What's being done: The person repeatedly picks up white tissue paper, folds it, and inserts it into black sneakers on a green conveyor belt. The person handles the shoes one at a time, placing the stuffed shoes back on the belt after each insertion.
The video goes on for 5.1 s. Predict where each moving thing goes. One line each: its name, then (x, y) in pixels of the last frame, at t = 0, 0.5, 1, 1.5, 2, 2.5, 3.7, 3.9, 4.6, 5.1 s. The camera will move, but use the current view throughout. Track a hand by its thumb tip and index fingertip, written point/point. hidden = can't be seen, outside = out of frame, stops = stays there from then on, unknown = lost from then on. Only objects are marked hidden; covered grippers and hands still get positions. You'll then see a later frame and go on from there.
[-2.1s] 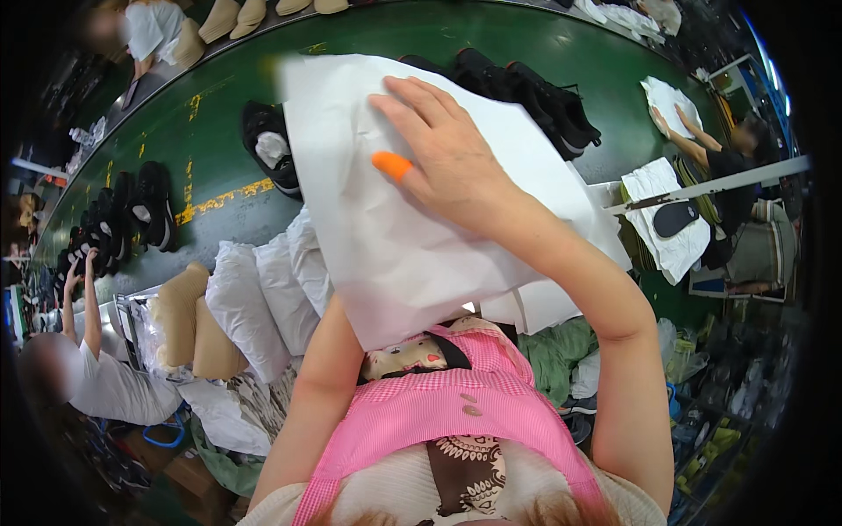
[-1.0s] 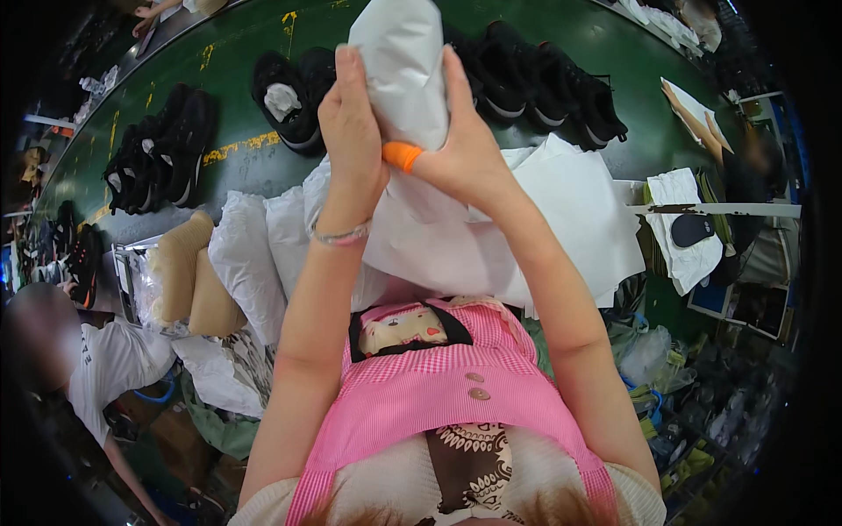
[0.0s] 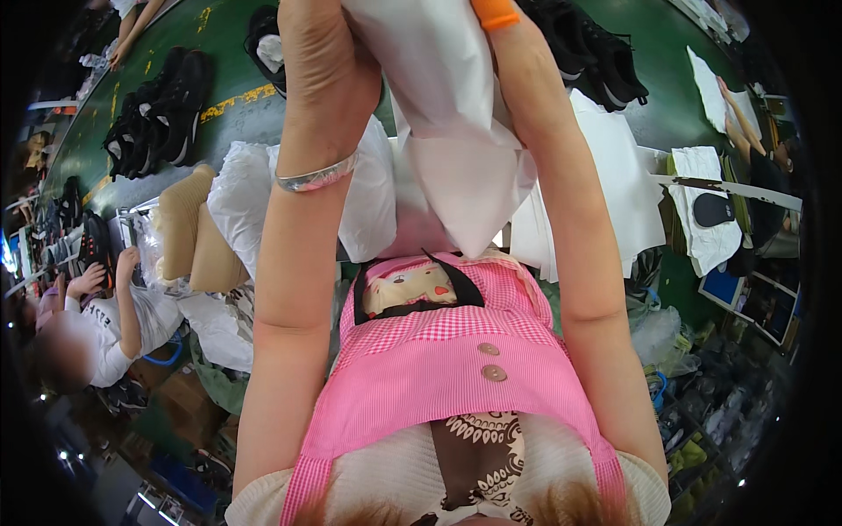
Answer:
white tissue paper sheet: (441, 105) (400, 100) (320, 23) outside outside (461, 6) (368, 66) (379, 57) (342, 59) (339, 65)
black sneaker: (324, 20) (324, 20) (324, 20) (324, 20) (324, 20) (324, 20) (310, 45) (321, 50) (328, 58) (333, 69)
left hand: outside (305, 2)/outside (230, 18)/outside (197, 14)/outside (292, 35)/outside (389, 37)/(406, 25) (319, 50)/(330, 30) (336, 50)/(346, 26) (332, 45)/(339, 29) (336, 55)/(336, 38)
right hand: outside (414, 20)/outside (400, 120)/(448, 23) (440, 68)/(453, 47) (524, 46)/(439, 37) (530, 43)/(479, 27) (388, 80)/(432, 54) (395, 75)/(437, 51) (350, 75)/(364, 35) (344, 67)/(346, 37)

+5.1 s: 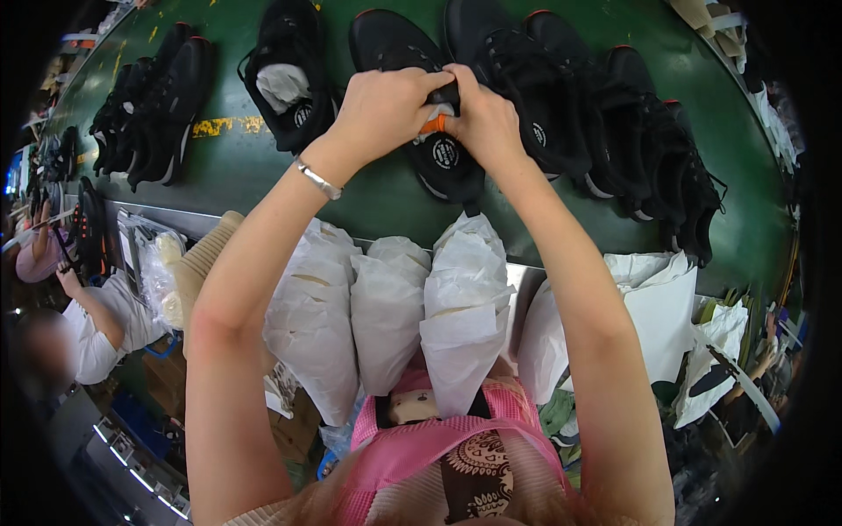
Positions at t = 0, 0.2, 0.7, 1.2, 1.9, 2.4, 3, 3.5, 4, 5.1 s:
white tissue paper sheet: (435, 121) (428, 114) (420, 118) (356, 69) (304, 67) stops
black sneaker: (418, 112) (413, 100) (414, 109) (376, 100) (356, 97) stops
black sneaker: (510, 85) (510, 85) (510, 85) (510, 114) (500, 131) stops
bundle of tissue-wrapped shoe inserts: (545, 342) (545, 342) (545, 342) (545, 342) (573, 343) (614, 368) (552, 411) (499, 411) (462, 355) (439, 328)
left hand: (436, 105)/(441, 76) (420, 115)/(373, 87) (414, 115)/(378, 122) (353, 58)/(341, 23) (589, 320)/(558, 267) (628, 347)/(611, 311) (517, 381)/(532, 355) (410, 392)/(408, 355) (443, 414)/(417, 385) (437, 378)/(418, 306)
right hand: (435, 117)/(451, 73) (431, 122)/(445, 68) (429, 108)/(437, 67) (521, 143)/(532, 123) (588, 327)/(614, 286) (625, 344)/(589, 305) (614, 343)/(575, 305) (550, 345)/(535, 289) (531, 244)/(510, 209) (508, 259)/(514, 234)

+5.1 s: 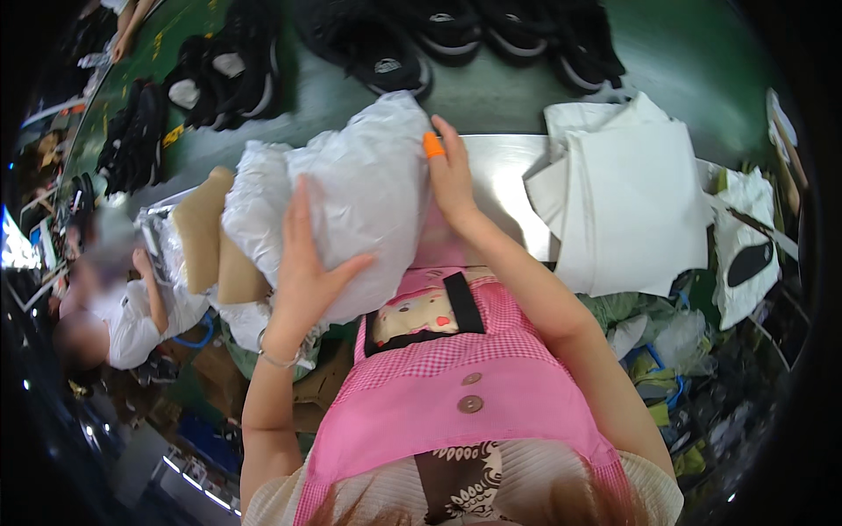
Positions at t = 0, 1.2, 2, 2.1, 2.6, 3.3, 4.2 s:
bundle of tissue-wrapped shoe inserts: (362, 210) (363, 218) (371, 221) (373, 182) hidden hidden hidden
bundle of tissue-wrapped shoe inserts: hidden (340, 230) (208, 220) (239, 284) (339, 231) (348, 228) (306, 237)
left hand: (364, 257)/(306, 174) (362, 193)/(352, 149) (132, 132)/(167, 109) (154, 191)/(204, 148) (319, 233)/(263, 145) (337, 272)/(262, 192) (307, 275)/(245, 207)
right hand: (430, 141)/(437, 121) (373, 227)/(362, 202) (382, 224)/(369, 199) (372, 215)/(361, 191) (437, 136)/(430, 109) (420, 125)/(402, 118) (359, 100)/(362, 67)

